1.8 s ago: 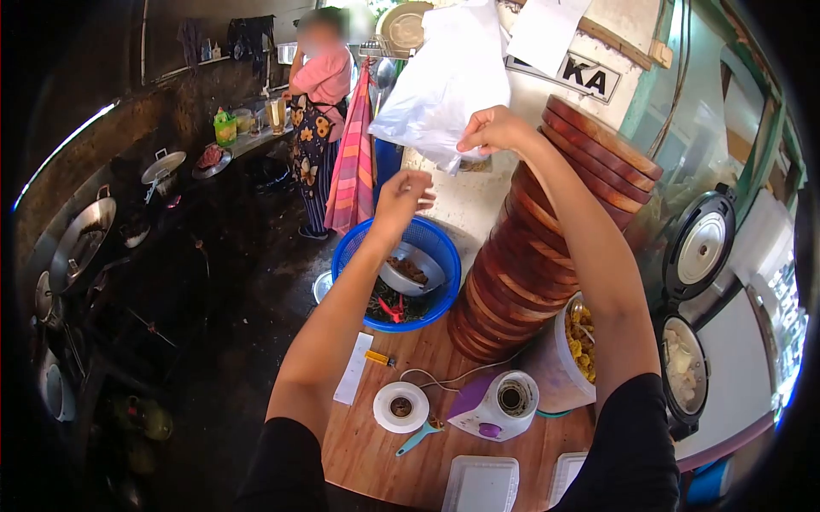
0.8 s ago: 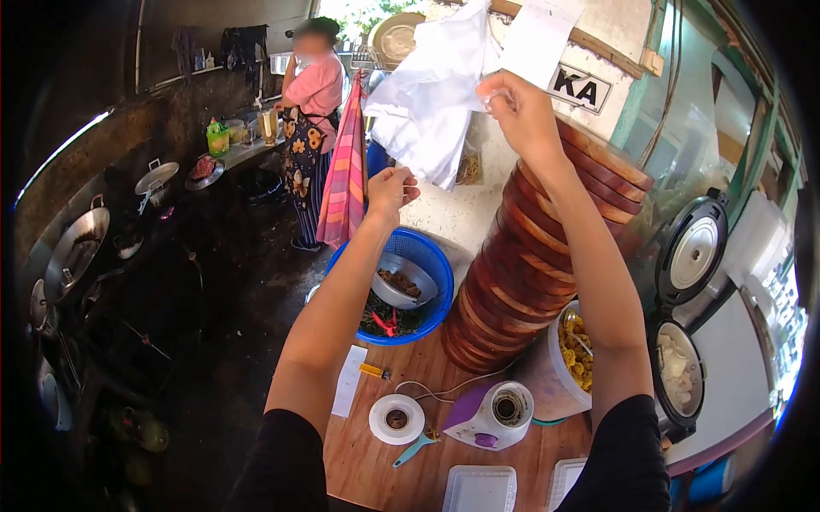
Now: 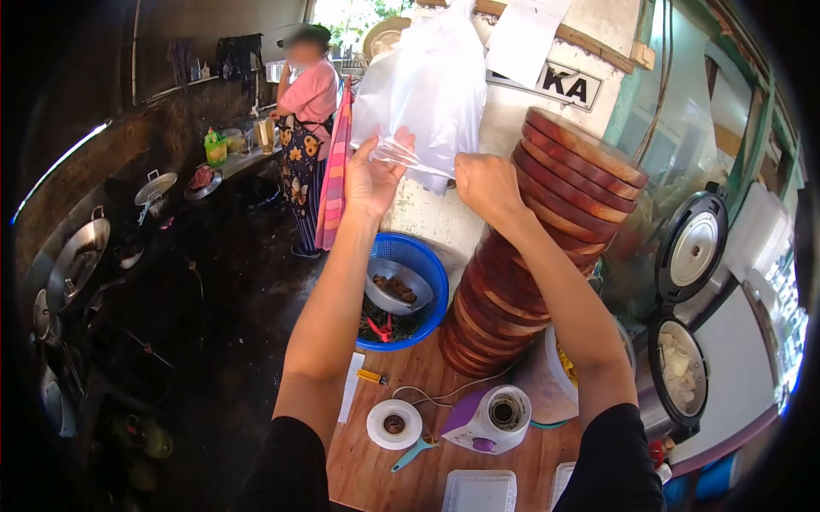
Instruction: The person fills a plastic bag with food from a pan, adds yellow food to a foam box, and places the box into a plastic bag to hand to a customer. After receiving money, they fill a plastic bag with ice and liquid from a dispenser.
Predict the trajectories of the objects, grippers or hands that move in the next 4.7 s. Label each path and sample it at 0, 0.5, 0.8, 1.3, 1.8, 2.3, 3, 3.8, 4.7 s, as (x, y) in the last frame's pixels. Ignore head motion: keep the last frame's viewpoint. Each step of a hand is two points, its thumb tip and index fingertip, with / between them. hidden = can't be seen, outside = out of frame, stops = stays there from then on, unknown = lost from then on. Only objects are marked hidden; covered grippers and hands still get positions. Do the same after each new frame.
large translucent white plastic bag: (420, 109) (403, 200) (365, 259) (430, 386) (556, 501) outside outside outside (557, 502)
white foam food box: (562, 485) (562, 485) (562, 485) (562, 485) (562, 485) (562, 485) (562, 485) (562, 480) outside
left hand: (377, 136)/(388, 130) (392, 155)/(398, 163) (363, 228)/(381, 200) (442, 479)/(455, 431) outside (582, 510)/(569, 510) outside (562, 503)/(554, 501) (593, 479)/(595, 473)
right hand: (460, 166)/(464, 174) (429, 286)/(435, 289) (436, 365)/(428, 343) (520, 416)/(494, 388) outside outside outside (600, 484)/(595, 484) outside

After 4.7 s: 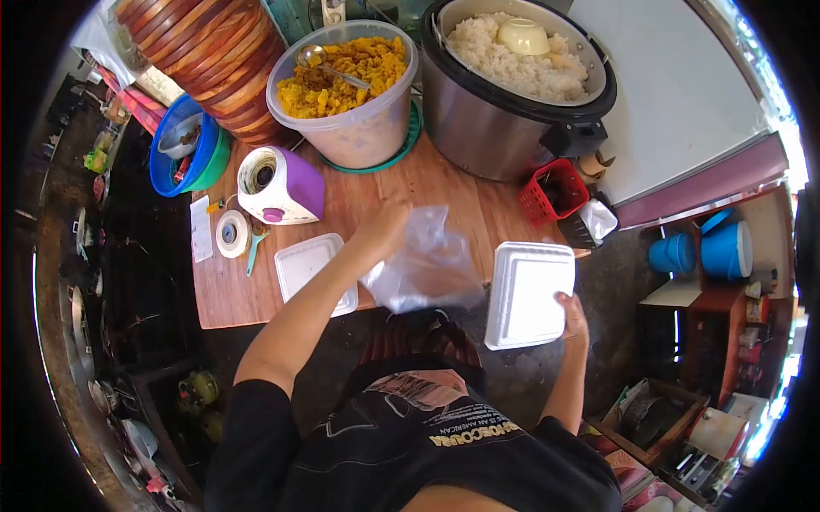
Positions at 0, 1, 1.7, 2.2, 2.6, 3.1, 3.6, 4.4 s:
large translucent white plastic bag: (425, 265) (442, 227) (457, 257) (454, 238) (445, 227) (455, 228) (455, 228) (443, 213)
white foam food box: (530, 294) (462, 220) (454, 244) (428, 220) (432, 230) (428, 227) (428, 227) hidden
white foam food box: (311, 273) (311, 273) (311, 273) (311, 273) (311, 273) (317, 279) (335, 254) (428, 231)
left hand: (402, 225)/(405, 216) (397, 302)/(395, 285) (446, 273)/(461, 271) (427, 258)/(423, 234) (384, 199)/(385, 184) (295, 287)/(296, 286) (246, 264)/(274, 247) (394, 250)/(387, 215)
right hand: (557, 295)/(546, 286) (489, 237)/(483, 226) (481, 249)/(488, 245) (446, 236)/(479, 234) (474, 232)/(484, 215) (324, 278)/(346, 268) (364, 264)/(375, 242) (465, 224)/(465, 220)

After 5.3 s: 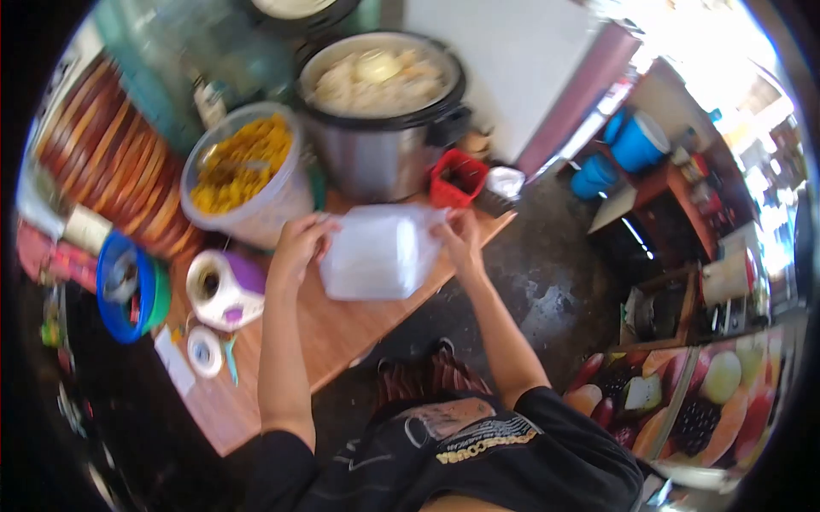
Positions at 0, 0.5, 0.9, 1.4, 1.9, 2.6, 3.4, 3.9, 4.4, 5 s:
large translucent white plastic bag: (381, 250) (545, 256) (644, 235) (655, 177) (636, 114) (608, 70) (606, 44) (623, 39) (641, 48) (659, 62)
white foam food box: (374, 253) (579, 257) (659, 232) (662, 170) (639, 109) (610, 65) (606, 41) (623, 36) (639, 46) (657, 63)
left hand: (330, 221)/(337, 230) (542, 202)/(539, 212) (657, 230)/(648, 224) (692, 151)/(696, 155) (677, 83)/(674, 83) (643, 43)/(641, 42) (615, 20)/(614, 18) (614, 38)/(615, 39) (633, 52)/(635, 60) (652, 67)/(654, 78)
right hand: (443, 220)/(445, 214) (593, 225)/(576, 211) (653, 225)/(648, 213) (666, 164)/(663, 161) (645, 108)/(642, 105) (612, 63)/(609, 62) (610, 41)/(608, 41) (629, 38)/(628, 38) (649, 35)/(649, 35) (668, 49)/(671, 52)

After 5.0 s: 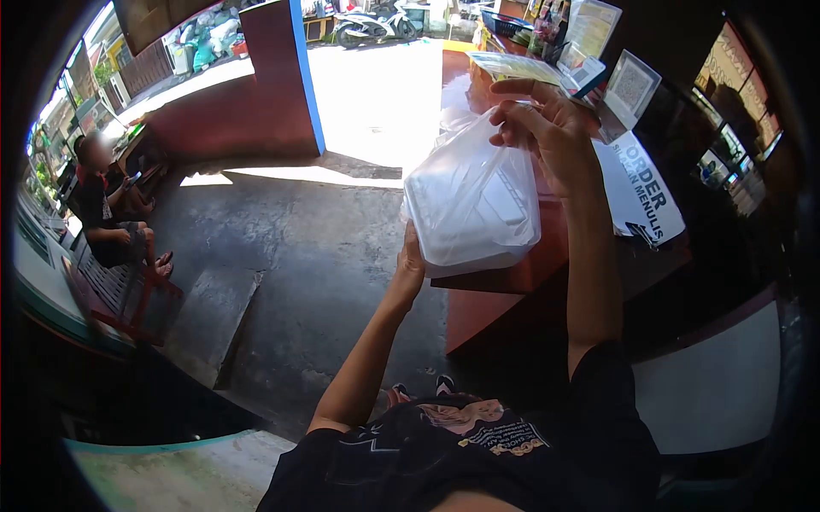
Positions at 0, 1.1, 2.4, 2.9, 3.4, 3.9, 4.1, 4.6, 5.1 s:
large translucent white plastic bag: (470, 198) (499, 193) (509, 191) stops
white foam food box: (470, 211) (493, 206) stops
pink banknote: hidden hidden (273, 145) (273, 145) (404, 300) (578, 333) (637, 337) (655, 342) hidden
left hand: (411, 232)/(414, 225) (437, 188)/(444, 186) (384, 377)/(379, 383) (374, 387)/(378, 393) (371, 397)/(371, 400) (544, 366)/(552, 364) (607, 330)/(603, 330) (628, 338)/(618, 333) (612, 348)/(609, 333)
right hand: (506, 104)/(495, 90) (509, 276)/(546, 229) (536, 297)/(535, 286) (448, 301)/(450, 302) (405, 290)/(398, 294) (569, 337)/(560, 338) (616, 343)/(609, 342) (627, 342)/(621, 342) (619, 343)/(615, 338)

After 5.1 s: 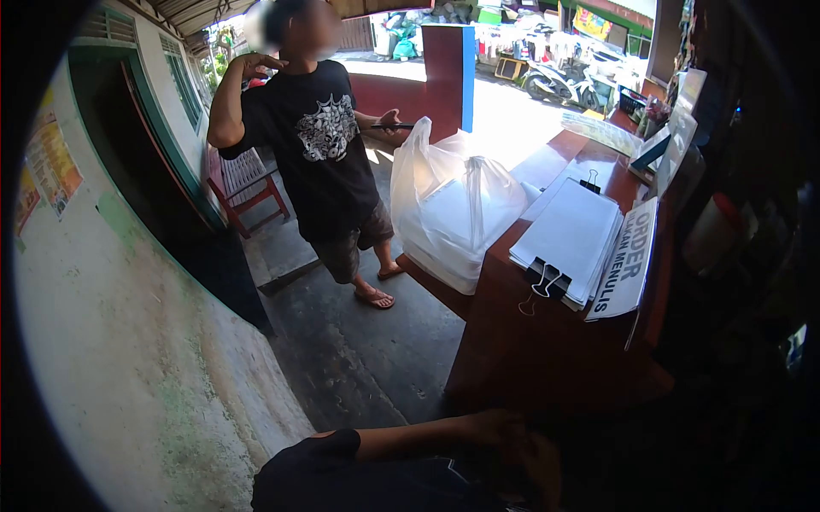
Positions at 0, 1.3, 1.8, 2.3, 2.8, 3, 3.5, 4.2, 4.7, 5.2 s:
pink banknote: hidden hidden (505, 416) (517, 434) (633, 471) (680, 453) (668, 350) (657, 286) stops
left hand: (506, 445)/(521, 431) (494, 400)/(492, 405) (495, 391)/(503, 389) (505, 408)/(515, 406) (621, 469)/(624, 469) (676, 439)/(679, 440) (670, 337)/(667, 341) (661, 285)/(656, 282) (667, 302)/(663, 301) (678, 274)/(677, 271)
right hand: (515, 445)/(522, 442) (512, 445)/(518, 434) (518, 442)/(522, 431) (522, 449)/(526, 436) (642, 482)/(640, 470) (684, 458)/(685, 448) (683, 344)/(679, 340) (670, 276)/(668, 274) (671, 266)/(669, 264) (709, 243)/(706, 248)

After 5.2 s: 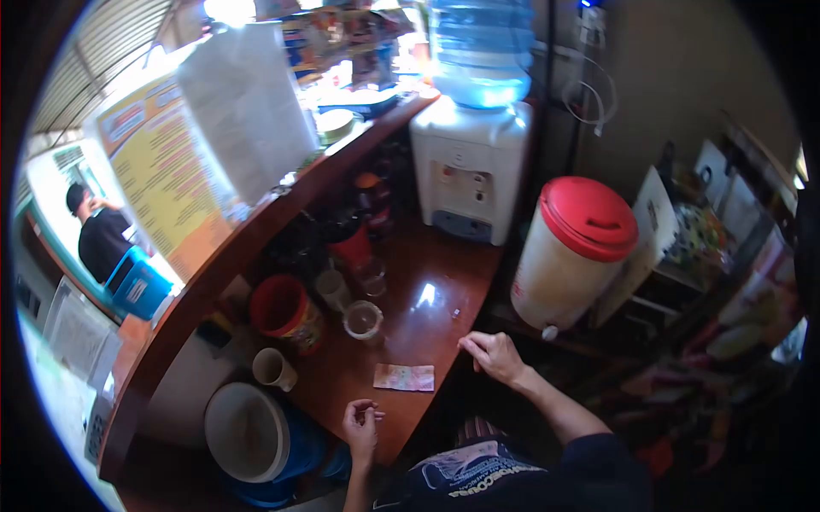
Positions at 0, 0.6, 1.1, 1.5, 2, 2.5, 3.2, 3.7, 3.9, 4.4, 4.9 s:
small clear plastic bag: hidden hidden hidden hidden hidden (386, 164) (424, 276) (524, 355) (562, 389) (692, 367) (702, 349)
left hand: (373, 407)/(372, 402) (369, 334)/(373, 330) (368, 333)/(370, 330) (371, 310)/(374, 306) (374, 308)/(377, 304) (378, 251)/(378, 240) (388, 262)/(391, 261) (534, 350)/(537, 334) (576, 354)/(566, 355) (663, 346)/(667, 350) (683, 352)/(695, 347)
right hand: (466, 342)/(465, 349) (414, 220)/(408, 218) (363, 188)/(369, 185) (359, 193)/(363, 199) (360, 192)/(368, 190) (403, 148)/(399, 147) (469, 247)/(469, 247) (542, 344)/(537, 338) (584, 363)/(577, 358) (728, 346)/(719, 351) (771, 181)/(770, 179)

